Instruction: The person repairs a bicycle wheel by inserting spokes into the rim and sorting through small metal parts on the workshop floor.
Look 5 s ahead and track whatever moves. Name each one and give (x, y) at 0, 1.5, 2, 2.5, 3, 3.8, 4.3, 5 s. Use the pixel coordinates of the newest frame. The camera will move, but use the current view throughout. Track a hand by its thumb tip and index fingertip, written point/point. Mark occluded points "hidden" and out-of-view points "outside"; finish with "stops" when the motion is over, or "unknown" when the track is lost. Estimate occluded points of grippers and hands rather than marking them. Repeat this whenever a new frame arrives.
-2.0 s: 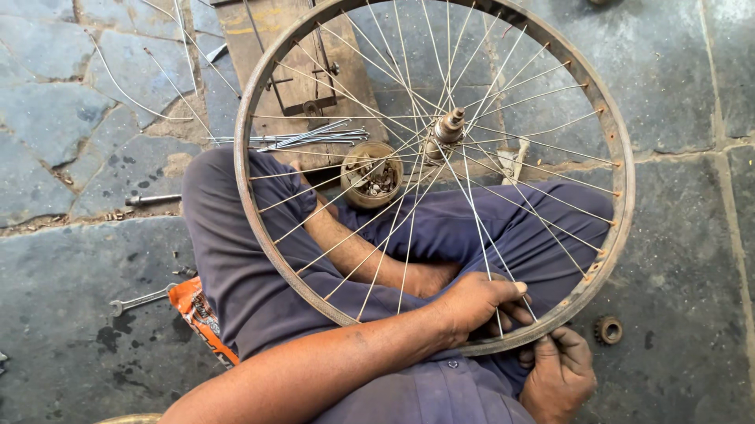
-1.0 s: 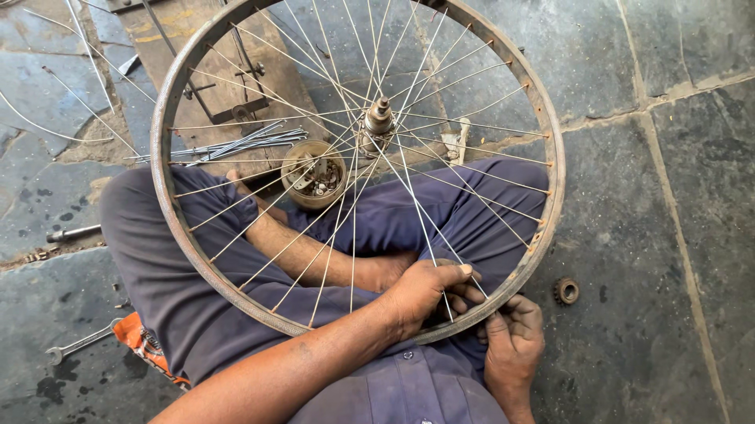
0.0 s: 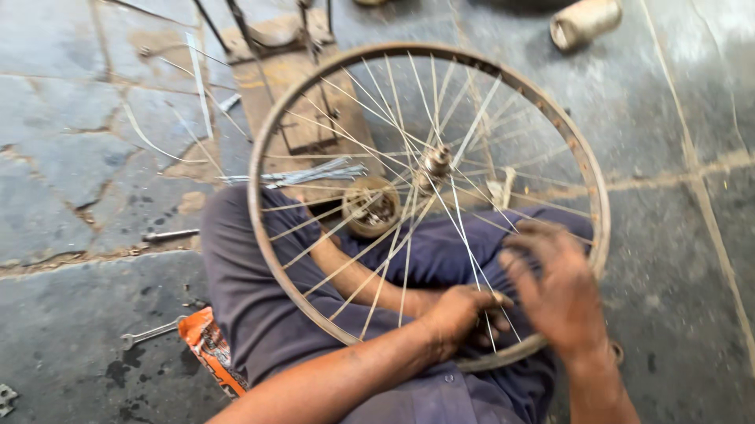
spoked bicycle wheel: (429, 198) (530, 261) (493, 217) (467, 211) (434, 205) (440, 193) (449, 187) (438, 189)
grimy translucent plastic jar: (370, 206) (370, 206) (607, 311) (589, 338) (616, 354) (587, 390) (576, 397) (582, 406)
left hand: (497, 298)/(508, 308) (552, 413)/(563, 398) (535, 350)/(546, 344) (514, 337)/(523, 331) (501, 331)/(512, 324) (493, 320)/(505, 316) (494, 312)/(503, 308) (484, 310)/(492, 308)
right hand: (511, 258)/(517, 243) (562, 226)/(561, 223) (614, 308)/(616, 310) (614, 323)/(626, 323) (604, 343)/(638, 332) (580, 389)/(637, 375) (614, 383)/(613, 371) (579, 367)/(603, 361)

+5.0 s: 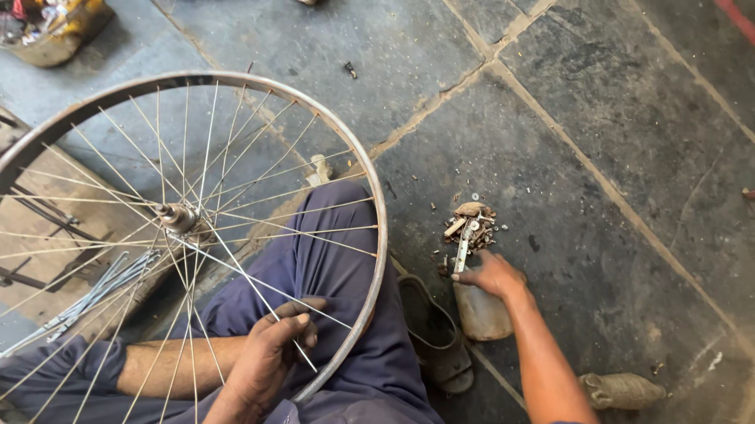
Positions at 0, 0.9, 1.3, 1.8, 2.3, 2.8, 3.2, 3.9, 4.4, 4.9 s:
grimy translucent plastic jar: (481, 306) (505, 316) (502, 332) (499, 341) stops
flat silver metal strip with holes: hidden hidden (475, 263) (475, 263) (475, 263) (475, 263) (475, 263) (485, 241) (507, 280) (510, 273)
small rusty sprocket ring: (500, 269) (500, 269) (500, 269) (500, 269) (503, 285) (511, 282) (530, 307) stops
right hand: (459, 279)/(481, 257) (482, 297)/(512, 265) (480, 312)/(512, 284) (513, 252)/(518, 243) (497, 243)/(503, 239) (504, 283)/(516, 268) (499, 266)/(512, 254) (481, 253)/(492, 233) (500, 259)/(510, 248) (458, 251)/(467, 250)

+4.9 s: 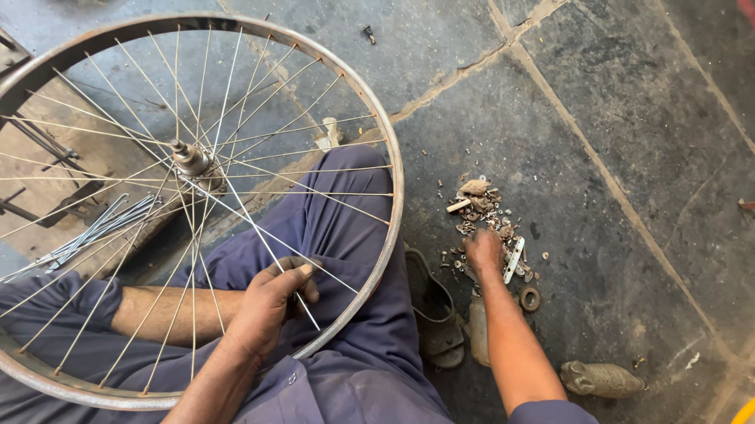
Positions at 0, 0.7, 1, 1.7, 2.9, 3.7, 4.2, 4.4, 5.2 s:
spoked bicycle wheel: (189, 194) (189, 196) (183, 201) (193, 200) (218, 188) (205, 194) (198, 180) (211, 173) (298, 208)
left hand: (304, 267)/(318, 265) (303, 265)/(321, 264) (305, 264)/(320, 269) (321, 262)/(338, 272) (331, 269)/(342, 285) (341, 259)/(355, 277) (345, 259)/(362, 274) (350, 256)/(369, 272) (361, 249)/(376, 272)
right hand: (464, 238)/(473, 239) (473, 249)/(475, 244) (466, 233)/(469, 227) (464, 206)/(464, 195) (415, 287)/(417, 274) (391, 290)/(397, 282) (401, 286)/(400, 279) (399, 281)/(395, 278) (415, 272)/(413, 277)

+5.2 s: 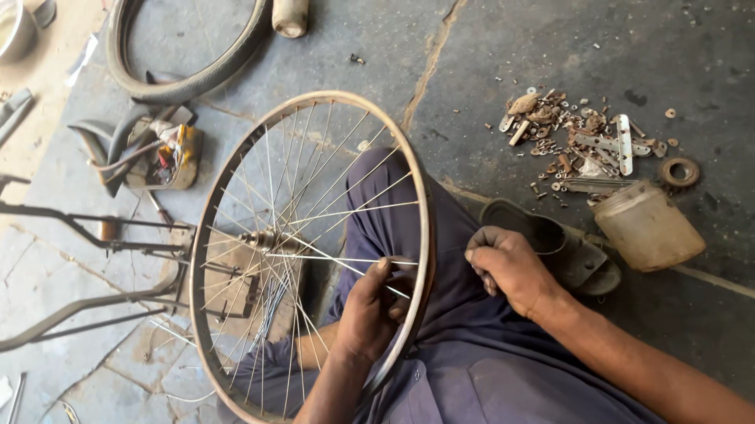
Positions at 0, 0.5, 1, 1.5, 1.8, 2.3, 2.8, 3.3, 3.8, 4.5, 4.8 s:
left hand: (384, 258)/(412, 272) (383, 258)/(409, 267) (386, 260)/(410, 270) (386, 263)/(412, 278) (386, 261)/(407, 276) (383, 268)/(401, 276) (388, 266)/(409, 270) (388, 264)/(409, 274) (387, 267)/(407, 278) (415, 262)/(430, 273) (415, 259)/(432, 268)
right hand: (463, 252)/(465, 257) (435, 274)/(442, 282) (433, 272)/(439, 282) (437, 274)/(437, 279) (444, 276)/(448, 279) (467, 263)/(469, 255) (433, 284)/(439, 293) (444, 278)/(447, 282) (455, 277)/(448, 266) (463, 270)/(461, 266) (469, 274)/(471, 270)

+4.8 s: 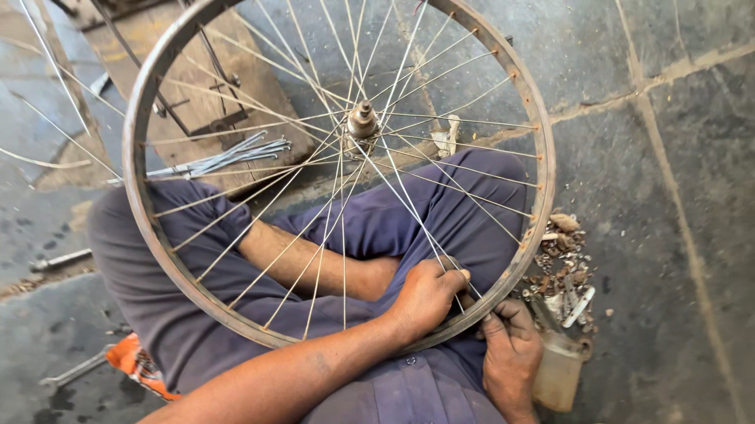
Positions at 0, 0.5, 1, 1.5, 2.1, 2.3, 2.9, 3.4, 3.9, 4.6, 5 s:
left hand: (464, 273)/(462, 287) (461, 272)/(461, 289) (460, 273)/(460, 287) (462, 273)/(464, 286) (468, 283)/(468, 271) (468, 286)/(467, 269) (467, 286)/(466, 268) (468, 285)/(466, 267) (466, 285)/(467, 267) (452, 271)/(457, 267) (452, 275)/(457, 267)
right hand: (484, 311)/(484, 308) (484, 310)/(483, 308) (484, 307)/(484, 305) (487, 310)/(492, 303) (483, 302)/(484, 303) (481, 302)/(485, 299) (480, 302)/(483, 299) (480, 301)/(482, 299) (480, 300)/(483, 298) (480, 297)/(482, 298) (479, 300)/(483, 292)

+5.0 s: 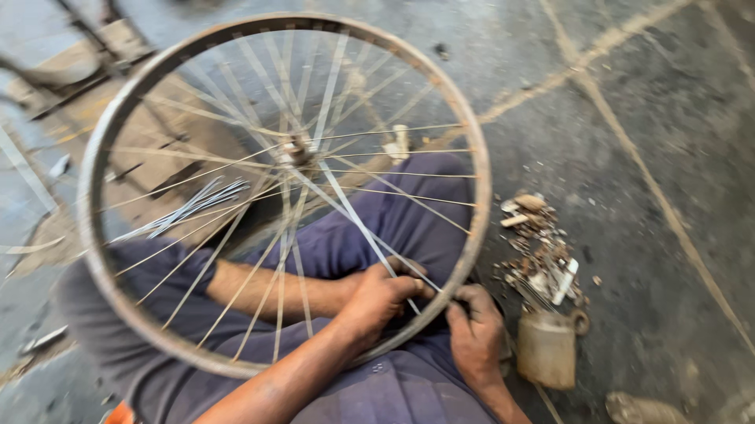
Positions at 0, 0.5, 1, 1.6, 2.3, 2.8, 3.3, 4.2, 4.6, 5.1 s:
spoked bicycle wheel: (287, 184) (293, 176) (299, 180) (295, 181) (295, 186) (283, 192) (290, 198) (320, 179) (352, 188) (364, 195)
left hand: (417, 283)/(423, 274) (424, 277)/(417, 256) (426, 279)/(418, 261) (427, 275)/(413, 263) (363, 278)/(375, 292) (364, 292)/(364, 314) (374, 284)/(380, 312) (412, 258)/(422, 300) (428, 234)/(442, 270) (427, 246)/(441, 279)
right hand: (450, 302)/(453, 294) (445, 290)/(450, 291) (442, 294)/(450, 291) (444, 295)/(449, 291) (541, 225)/(540, 224) (520, 239)/(529, 240) (530, 251)/(532, 248) (452, 327)/(442, 324) (466, 291)/(455, 284) (458, 303)/(450, 305)

